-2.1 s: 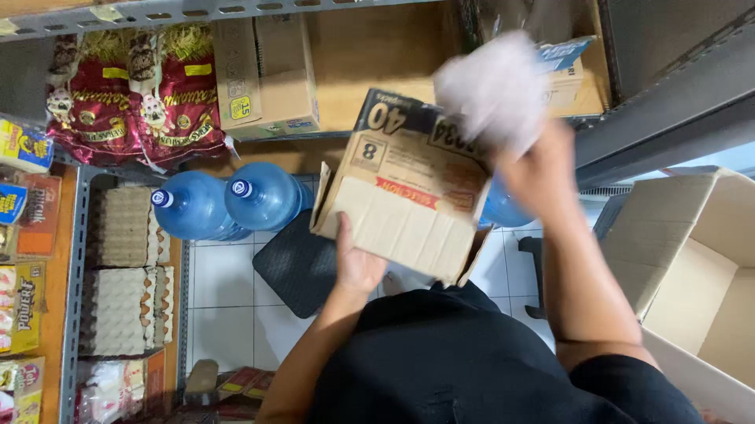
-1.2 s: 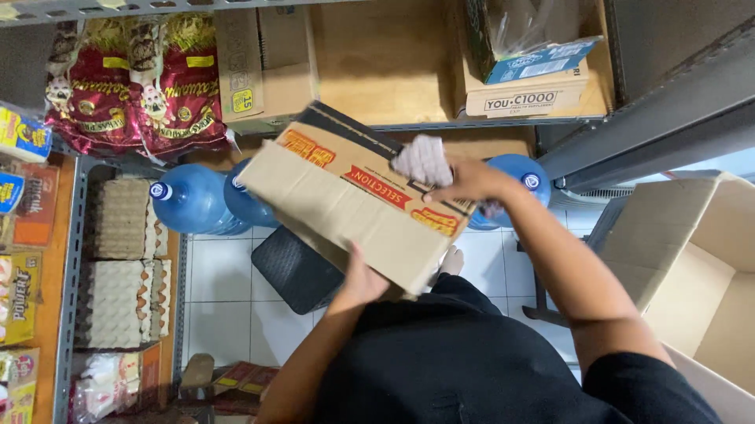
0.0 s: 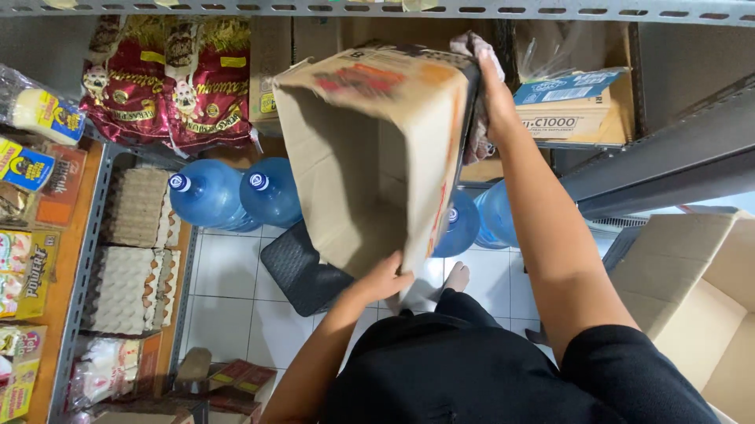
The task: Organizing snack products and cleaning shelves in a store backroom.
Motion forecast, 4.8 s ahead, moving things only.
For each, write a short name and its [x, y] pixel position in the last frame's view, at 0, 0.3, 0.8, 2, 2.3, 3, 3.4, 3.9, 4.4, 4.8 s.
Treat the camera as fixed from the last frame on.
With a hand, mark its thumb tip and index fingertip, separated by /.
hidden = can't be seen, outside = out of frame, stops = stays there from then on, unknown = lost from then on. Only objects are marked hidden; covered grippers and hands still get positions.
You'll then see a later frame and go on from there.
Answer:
Mie Sedaap cardboard box: [375, 165] [382, 212] [392, 215] [406, 176] [426, 176] [336, 162] [363, 151] [393, 173] [313, 195] [482, 79]
red and white checked cloth: [478, 82] [467, 155] [492, 145] [477, 271] [527, 287] outside [697, 227] outside stops
left hand: [413, 271]/[412, 242] [347, 220]/[361, 202] [411, 251]/[422, 239] [378, 220]/[380, 182] [371, 251]/[330, 198] [318, 229]/[307, 212] [344, 220]/[328, 201] [352, 229]/[337, 203] [327, 316]/[302, 307] [382, 256]/[355, 249]
right hand: [482, 57]/[466, 63] [463, 166]/[463, 152] [454, 161]/[455, 138] [473, 203]/[474, 191] [506, 201]/[505, 185] outside [636, 247]/[658, 230] [544, 225]/[563, 169] [500, 249]/[496, 207] [609, 198]/[606, 181]

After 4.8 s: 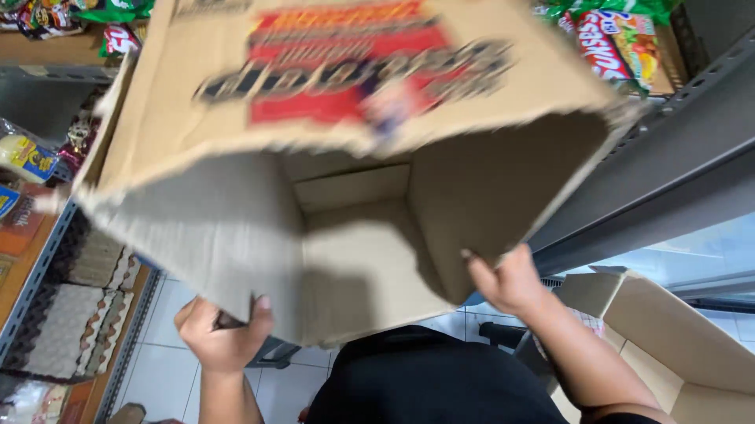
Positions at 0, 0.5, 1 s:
Mie Sedaap cardboard box: [348, 159] [431, 90] [431, 55]
left hand: [263, 296]/[241, 289] [297, 127]/[278, 112] [295, 54]/[292, 46]
right hand: [469, 256]/[463, 242] [617, 124]/[606, 106] [547, 88]/[547, 64]

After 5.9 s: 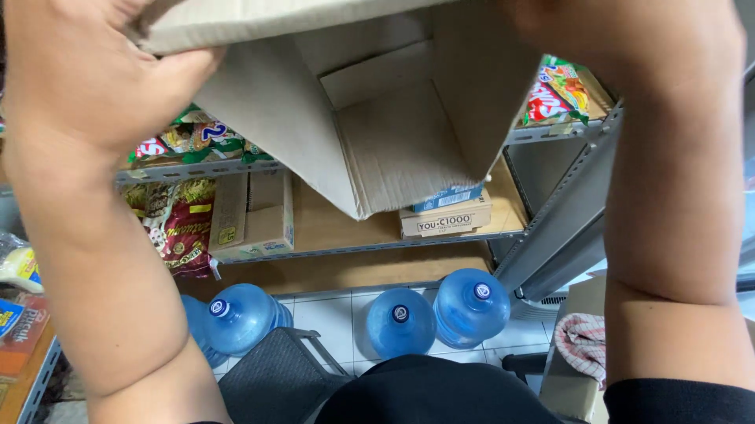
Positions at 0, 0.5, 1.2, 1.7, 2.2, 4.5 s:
Mie Sedaap cardboard box: [372, 94] [358, 91] [340, 88] [326, 157] [277, 269] [398, 123]

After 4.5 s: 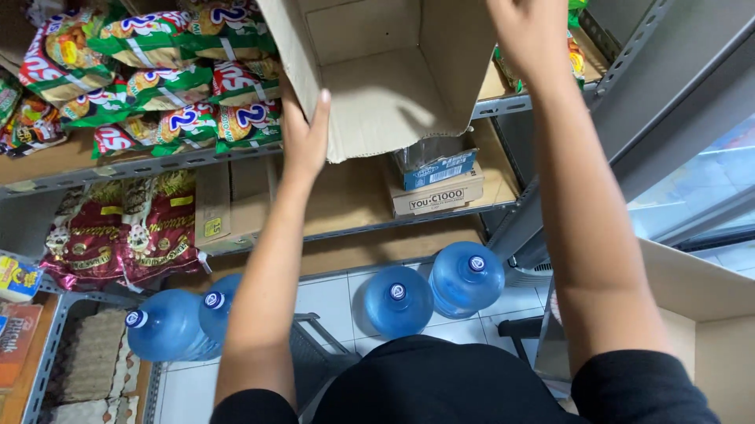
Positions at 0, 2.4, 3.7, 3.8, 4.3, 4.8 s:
Mie Sedaap cardboard box: [383, 65] [372, 23] [415, 13] [412, 17] [382, 34] [353, 39]
right hand: [484, 5]/outside outside [458, 69]/[472, 44] [458, 71]/[471, 43] [462, 79]/[481, 47] [455, 76]/[463, 48]

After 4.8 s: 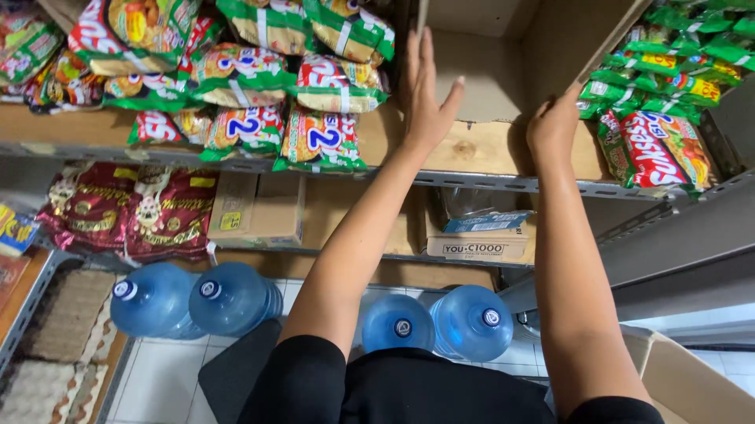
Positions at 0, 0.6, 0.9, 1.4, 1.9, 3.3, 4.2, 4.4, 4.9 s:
Mie Sedaap cardboard box: [501, 53] [497, 48] [505, 44] outside stops
green Sukses noodle packet: [349, 27] [349, 27] [349, 27] [328, 29] outside [471, 9] stops
green Sukses noodle packet: [340, 84] [340, 84] [340, 84] [340, 84] [340, 84] [340, 84] [523, 24] [506, 26] [516, 21]
left hand: [461, 79]/[427, 28] [451, 83]/[417, 42] [464, 134]/[449, 88] [347, 150]/[309, 111] [337, 153]/[322, 122] [477, 158]/[443, 119] [464, 154]/[439, 113] [466, 152]/[440, 112] [472, 150]/[431, 109]
right hand: [552, 101]/[571, 75] [562, 83]/[567, 67] [563, 93]/[583, 85] [328, 52]/outside [389, 59]/outside [421, 76]/[431, 33] [514, 60]/outside [505, 62]/[506, 15] [466, 65]/[489, 15]

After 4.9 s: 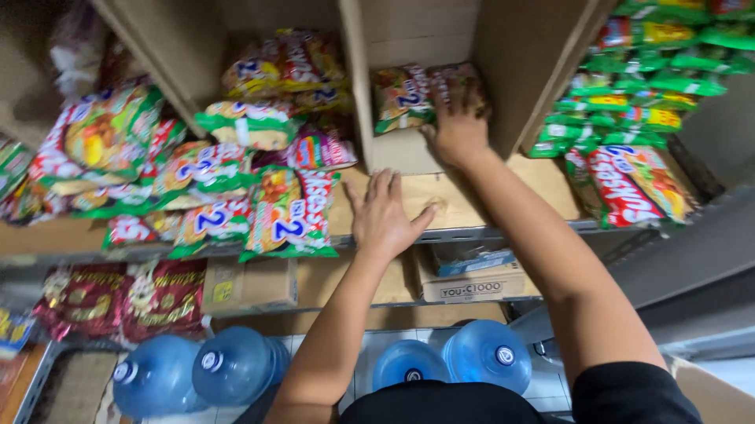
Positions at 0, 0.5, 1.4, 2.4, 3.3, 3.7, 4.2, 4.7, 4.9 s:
green Sukses noodle packet: [455, 91] [440, 112] stops
green Sukses noodle packet: [248, 124] [260, 113] [402, 88] [391, 73] stops
green Sukses noodle packet: [291, 213] [291, 213] [291, 213] [291, 213] [462, 44] [451, 64] stops
green Sukses noodle packet: [203, 173] [203, 173] [203, 173] [203, 173] [203, 173] [203, 173] [203, 173] [187, 168] [189, 174]
left hand: [434, 206]/[393, 172] [440, 210]/[406, 161] [432, 213]/[390, 177] [439, 213]/[392, 172] [435, 212]/[390, 176] [433, 215]/[389, 179] [442, 216]/[401, 176] [442, 214]/[395, 174] [438, 214]/[392, 176]
right hand: [422, 127]/[436, 83] [282, 150]/[257, 69] [413, 117]/[404, 76] [298, 258]/[291, 192] [466, 101]/[441, 47] [443, 123]/[434, 51] [376, 152]/[384, 116] [199, 209]/[185, 147] [217, 206]/[190, 147]

